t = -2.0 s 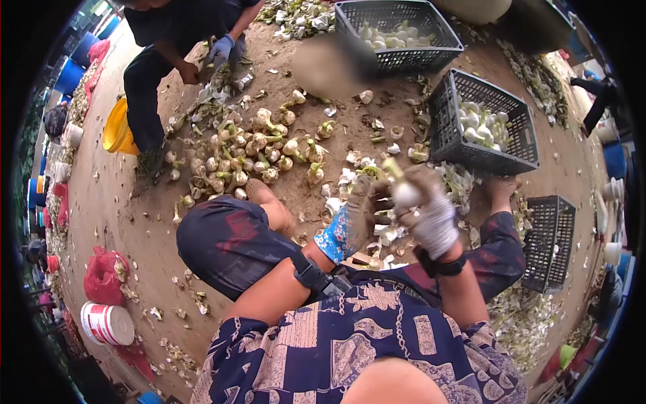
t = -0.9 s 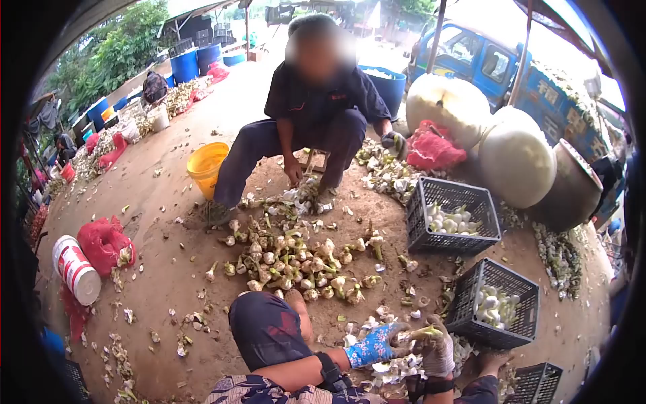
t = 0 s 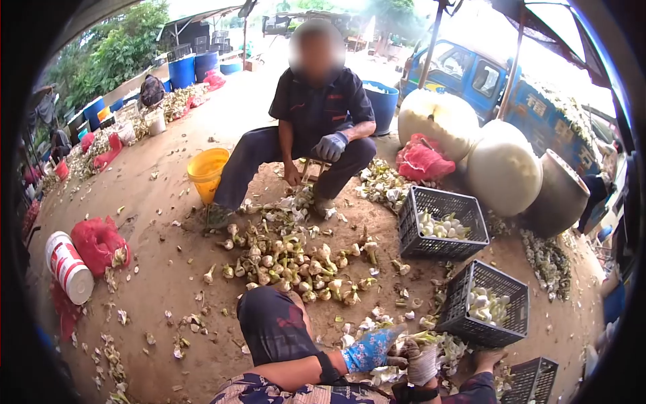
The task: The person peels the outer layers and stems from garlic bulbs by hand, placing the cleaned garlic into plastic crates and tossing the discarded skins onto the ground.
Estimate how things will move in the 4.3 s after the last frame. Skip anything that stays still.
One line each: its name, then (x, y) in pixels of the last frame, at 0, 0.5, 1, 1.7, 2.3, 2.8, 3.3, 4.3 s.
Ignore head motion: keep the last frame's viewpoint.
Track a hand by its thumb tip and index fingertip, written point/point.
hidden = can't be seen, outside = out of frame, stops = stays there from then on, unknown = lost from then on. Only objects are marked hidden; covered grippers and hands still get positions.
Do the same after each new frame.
garlic bulb with green stem: (406, 342) (407, 344) (387, 348) (401, 352) (379, 323) (396, 329) (387, 328) (392, 333)
left hand: (405, 361)/(404, 325) (409, 360)/(406, 322) (399, 329)/(406, 338) (404, 345)/(410, 340) (374, 300)/(371, 300) (401, 332)/(397, 311) (386, 301)/(402, 316) (397, 316)/(402, 317)
right hand: (410, 340)/(404, 347) (427, 341)/(412, 346) (435, 329)/(453, 320) (411, 339)/(404, 322) (415, 332)/(406, 332) (401, 326)/(394, 338) (408, 329)/(400, 324) (426, 360)/(430, 354)

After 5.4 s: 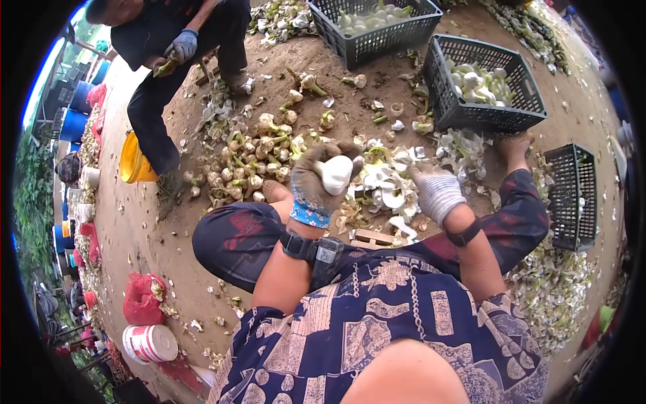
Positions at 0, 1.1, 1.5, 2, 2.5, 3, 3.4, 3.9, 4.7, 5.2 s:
garlic bulb with green stem: (336, 173) (383, 184) hidden hidden hidden hidden hidden hidden hidden hidden
garlic bulb with green stem: (322, 144) (322, 144) (322, 144) (320, 149) (373, 168) (389, 180) (380, 171) (375, 177) (354, 165) (329, 163)
left hand: (315, 147)/(332, 149) (370, 157)/(391, 164) (350, 172)/(357, 178) (335, 167)/(324, 159) (382, 186)/(359, 149) (391, 194)/(387, 172) (353, 163)/(382, 163) (358, 157)/(380, 162) (359, 160)/(346, 148) (305, 151)/(322, 145)
right hand: (419, 190)/(409, 175) (390, 196)/(386, 167) (441, 92)/(431, 64) (332, 141)/(325, 139) (401, 150)/(392, 158) (409, 172)/(403, 185) (406, 171)/(391, 170) (377, 207)/(370, 204) (368, 172)/(375, 172) (406, 231)/(403, 228)

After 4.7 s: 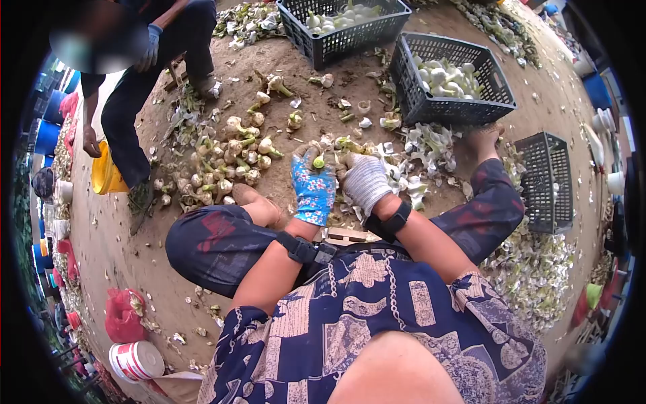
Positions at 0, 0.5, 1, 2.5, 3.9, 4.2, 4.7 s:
garlic bulb with green stem: (323, 162) (298, 160) (308, 165) (336, 165) hidden hidden hidden
garlic bulb with long stem: (327, 80) (327, 80) (327, 80) (327, 80) hidden (323, 115) (358, 144)
left hand: (327, 156)/(314, 145) (273, 149)/(289, 141) (287, 144)/(309, 138) (344, 158)/(338, 145) (294, 172)/(296, 172) (297, 159)/(298, 158) (365, 164)/(347, 131)
right hand: (337, 168)/(344, 167) (379, 223)/(376, 221) (346, 213)/(344, 211) (352, 168)/(353, 170) (322, 87)/(324, 84) (322, 116)/(323, 113) (380, 139)/(374, 140)

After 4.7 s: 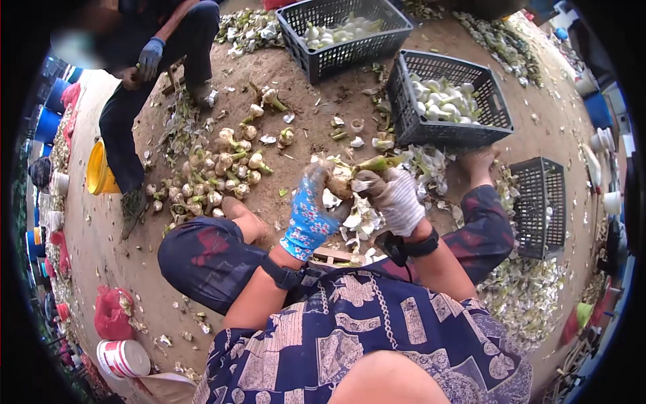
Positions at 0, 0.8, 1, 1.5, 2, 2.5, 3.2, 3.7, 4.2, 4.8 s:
garlic bulb with long stem: (340, 179) (321, 190) (320, 187) (321, 212) (308, 209) (315, 226) (317, 219) hidden hidden hidden
garlic bulb with thick stem: (270, 96) (270, 96) (270, 96) (270, 96) (270, 96) (270, 96) (270, 96) (270, 96) (270, 96) (314, 183)
left hand: (347, 196)/(330, 163) (314, 184)/(323, 171) (321, 201)/(333, 178) (303, 182)/(338, 177) (292, 188)/(309, 179) (310, 191)/(327, 191) (308, 182)/(325, 184) (295, 195)/(299, 199) (265, 194)/(269, 195) (313, 185)/(304, 161)
right hand: (363, 173)/(358, 172) (347, 200)/(343, 196) (350, 198)/(337, 192) (394, 207)/(400, 186) (365, 215)/(359, 189) (333, 233)/(332, 213) (329, 228)/(315, 202) (379, 110)/(373, 89) (279, 114)/(280, 112) (354, 172)/(348, 155)

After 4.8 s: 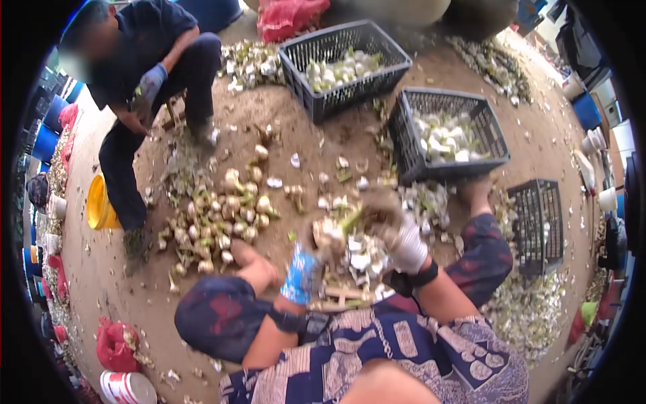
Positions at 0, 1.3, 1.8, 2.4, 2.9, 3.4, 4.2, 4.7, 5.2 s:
garlic bulb with thick stem: (329, 233) (351, 238) (326, 239) (334, 249) (325, 271) (310, 244) (313, 245) (312, 257) (347, 242)
left hand: (336, 244)/(323, 217) (328, 251)/(342, 232) (303, 231)/(322, 223) (341, 255)/(337, 236) (287, 228)/(308, 228) (275, 225)/(277, 221) (269, 225)/(275, 220) (265, 225)/(268, 221) (345, 283)/(343, 235)
right hand: (375, 230)/(368, 214) (377, 259)/(361, 252) (400, 249)/(400, 236) (349, 255)/(354, 255) (345, 284)/(346, 286) (429, 270)/(419, 256) (377, 258)/(372, 229) (340, 285)/(338, 282) (349, 270)/(355, 266)

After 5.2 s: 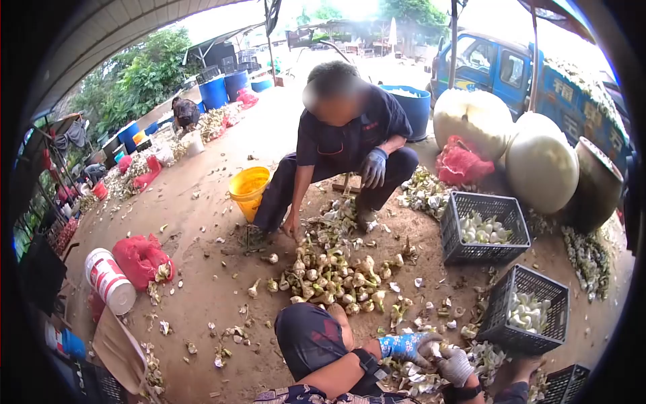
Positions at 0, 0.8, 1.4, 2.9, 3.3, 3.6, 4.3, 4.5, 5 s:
garlic bulb with thick stem: (430, 348) (424, 336) (431, 342) hidden hidden hidden hidden hidden hidden
white garlic bulb with short stem: hidden hidden hidden hidden hidden hidden (480, 241) (427, 312) (426, 312)
left hand: (427, 362)/(443, 334) (428, 332)/(429, 329) (430, 331)/(433, 335) (381, 346)/(382, 346) (402, 312)/(402, 309) (405, 307)/(405, 305) (402, 301)/(399, 301) (418, 311)/(415, 310) (416, 308)/(419, 308)
right hand: (431, 359)/(433, 360) (445, 378)/(447, 376) (429, 361)/(439, 339) (497, 239)/(494, 238) (492, 243)/(491, 243) (492, 244)/(491, 243) (482, 237)/(479, 244) (435, 307)/(432, 306) (437, 308)/(434, 310)

